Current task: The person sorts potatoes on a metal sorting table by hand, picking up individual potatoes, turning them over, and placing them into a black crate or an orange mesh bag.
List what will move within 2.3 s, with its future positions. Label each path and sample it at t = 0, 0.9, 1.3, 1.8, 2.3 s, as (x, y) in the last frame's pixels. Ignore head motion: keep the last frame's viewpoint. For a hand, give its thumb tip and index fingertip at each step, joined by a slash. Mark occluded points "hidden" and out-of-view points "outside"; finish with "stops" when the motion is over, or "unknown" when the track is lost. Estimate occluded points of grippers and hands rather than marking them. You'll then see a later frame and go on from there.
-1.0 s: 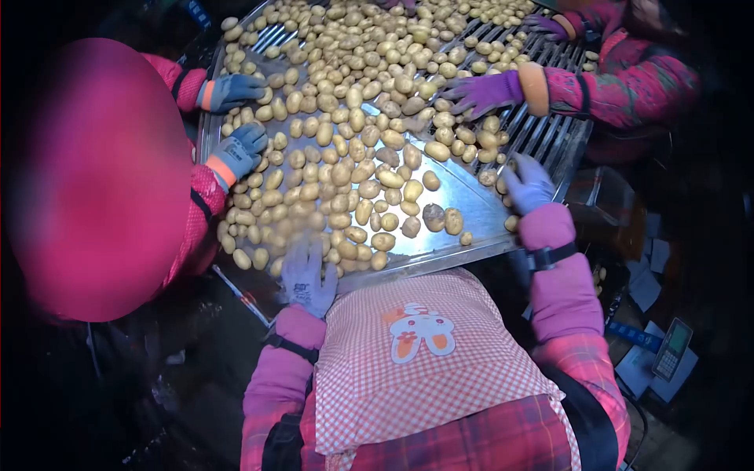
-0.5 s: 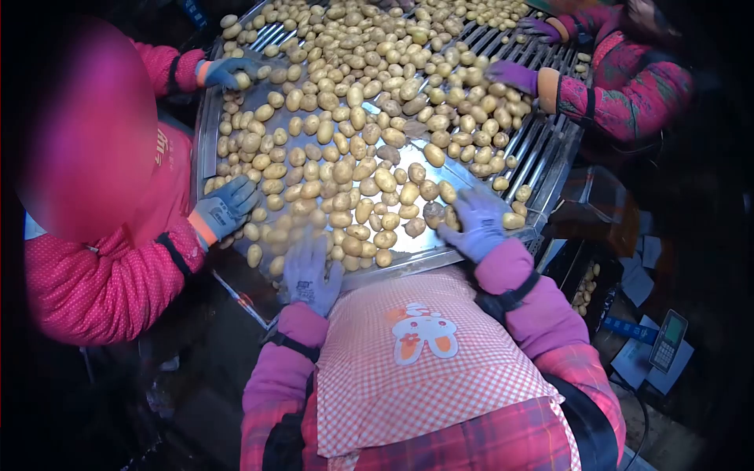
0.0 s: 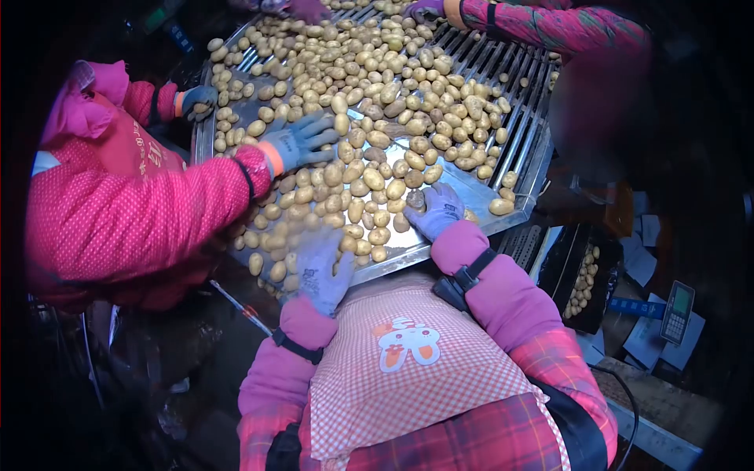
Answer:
dark blemished potato: (416, 200) (335, 258) (331, 262) (297, 300) (384, 439)
left hand: (347, 254)/(337, 230) (342, 265)/(330, 241) (340, 269)/(324, 252) (307, 310)/(293, 293) (382, 435)/(379, 436)
right hand: (404, 214)/(423, 195) (410, 152)/(411, 135) (411, 186)/(403, 169) (342, 251)/(325, 229) (314, 286)/(282, 285)

